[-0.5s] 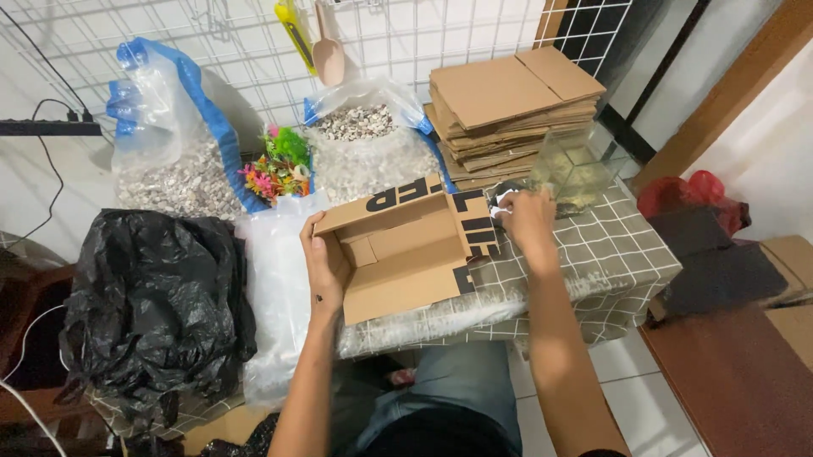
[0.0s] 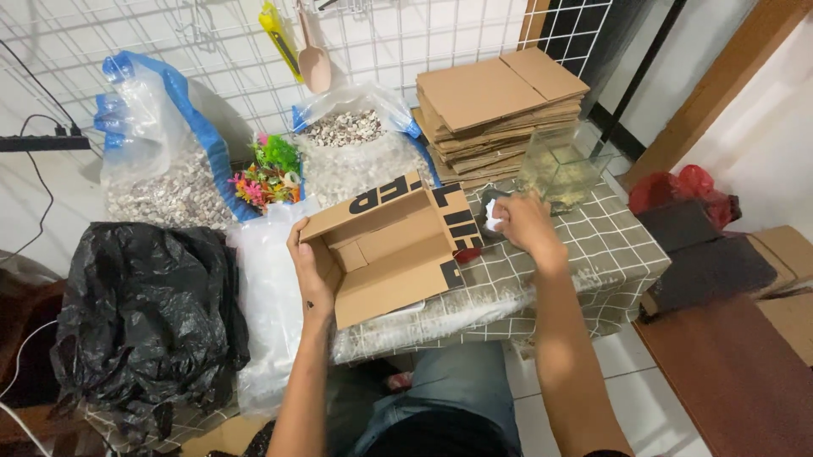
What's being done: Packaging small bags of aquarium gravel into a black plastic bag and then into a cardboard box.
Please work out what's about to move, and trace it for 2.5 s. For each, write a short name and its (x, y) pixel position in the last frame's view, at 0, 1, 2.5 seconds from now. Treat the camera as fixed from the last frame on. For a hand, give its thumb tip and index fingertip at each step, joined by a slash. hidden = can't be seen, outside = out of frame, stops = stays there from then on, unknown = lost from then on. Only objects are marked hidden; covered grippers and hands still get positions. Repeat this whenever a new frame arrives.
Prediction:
open cardboard box with black lettering: (386, 249) (395, 249) (298, 241)
small white paper label: (493, 216) (457, 218) (311, 243)
left hand: (299, 243)/(305, 219) (325, 232)/(325, 209) (212, 278)/(212, 252)
right hand: (501, 226)/(497, 221) (469, 215)/(465, 208) (369, 225)/(370, 204)

